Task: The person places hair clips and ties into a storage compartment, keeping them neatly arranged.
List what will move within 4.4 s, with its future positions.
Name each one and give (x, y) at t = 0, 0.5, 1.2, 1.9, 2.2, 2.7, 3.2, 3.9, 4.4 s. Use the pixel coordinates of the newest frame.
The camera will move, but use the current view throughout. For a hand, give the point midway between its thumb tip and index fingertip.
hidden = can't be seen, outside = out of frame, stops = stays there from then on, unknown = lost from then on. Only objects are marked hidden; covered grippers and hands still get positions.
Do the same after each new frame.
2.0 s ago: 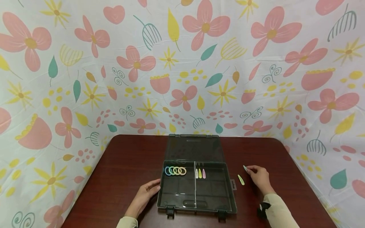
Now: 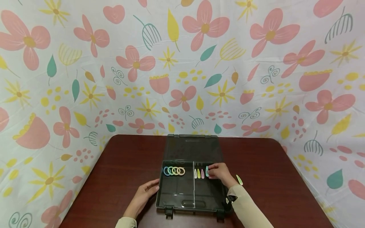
right hand: (214, 170) (212, 172) (213, 172) (219, 161) (231, 159) (244, 168) (247, 176) stops

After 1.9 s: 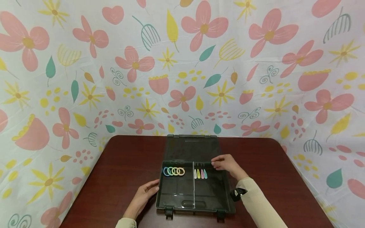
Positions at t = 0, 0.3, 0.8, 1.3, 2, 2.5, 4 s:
light green snap hair clip: (239, 180) (239, 180) (239, 180) (239, 180) (239, 179) (239, 178) (213, 166)
right hand: (218, 162) (231, 159) (244, 168) (246, 176) (245, 179) (246, 177) (220, 165)

